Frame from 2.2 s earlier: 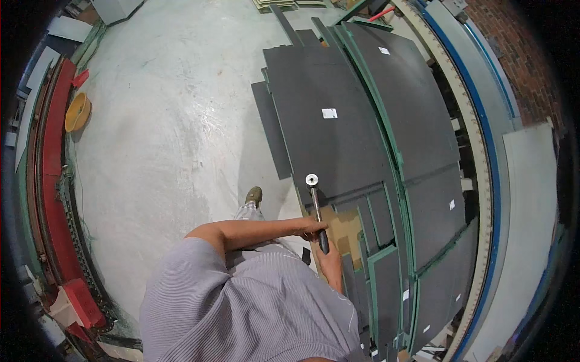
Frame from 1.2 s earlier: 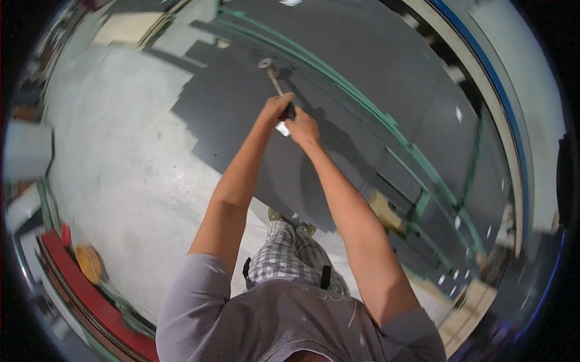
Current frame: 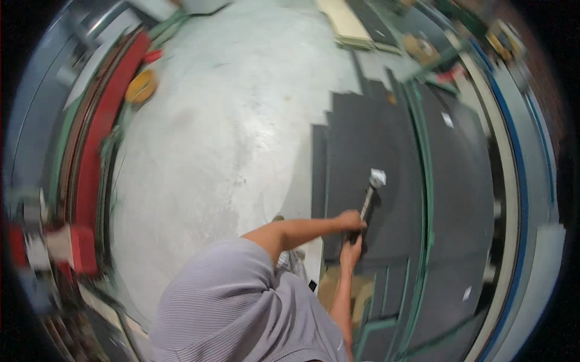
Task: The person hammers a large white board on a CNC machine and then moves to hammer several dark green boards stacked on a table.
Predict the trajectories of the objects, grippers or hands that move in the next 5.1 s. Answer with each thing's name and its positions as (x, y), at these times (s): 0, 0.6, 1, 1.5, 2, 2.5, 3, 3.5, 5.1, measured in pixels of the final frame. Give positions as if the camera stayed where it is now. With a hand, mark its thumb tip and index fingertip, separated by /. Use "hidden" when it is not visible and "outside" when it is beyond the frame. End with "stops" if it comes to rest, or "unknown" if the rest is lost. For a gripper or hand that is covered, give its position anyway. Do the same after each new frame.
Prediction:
mallet with black grip and metal head: (364, 213) (276, 183) (185, 147) (161, 136) (151, 101) (147, 48) (163, 13) outside outside
left hand: (366, 226)/(354, 225) (290, 190)/(287, 201) (180, 138)/(184, 141) (157, 154)/(155, 151) (148, 120)/(146, 118) (139, 48)/(143, 48) (167, 10)/(169, 5) outside outside
right hand: (348, 238)/(359, 231) (279, 212)/(285, 199) (195, 148)/(197, 140) (166, 109)/(167, 109) (157, 75)/(157, 77) (149, 47)/(150, 47) (165, 17)/(166, 17) outside outside

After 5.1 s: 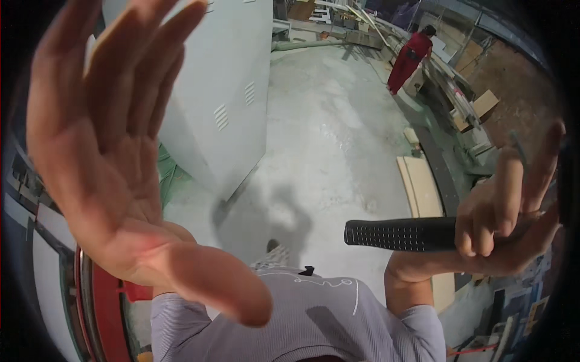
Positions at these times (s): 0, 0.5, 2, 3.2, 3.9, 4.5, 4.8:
mallet with black grip and metal head: (467, 233) (397, 50) outside outside outside stops
right hand: (548, 210)/(532, 105) (423, 28)/(412, 14) outside outside outside stops

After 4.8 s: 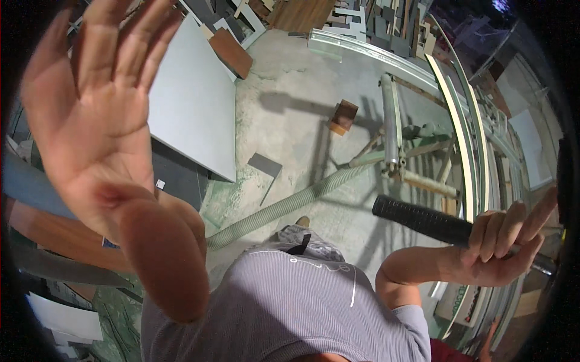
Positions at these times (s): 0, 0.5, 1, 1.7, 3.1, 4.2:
mallet with black grip and metal head: (476, 236) (425, 57) outside outside outside hidden
right hand: (539, 241)/(552, 180) (454, 27)/(444, 9) outside outside outside unknown

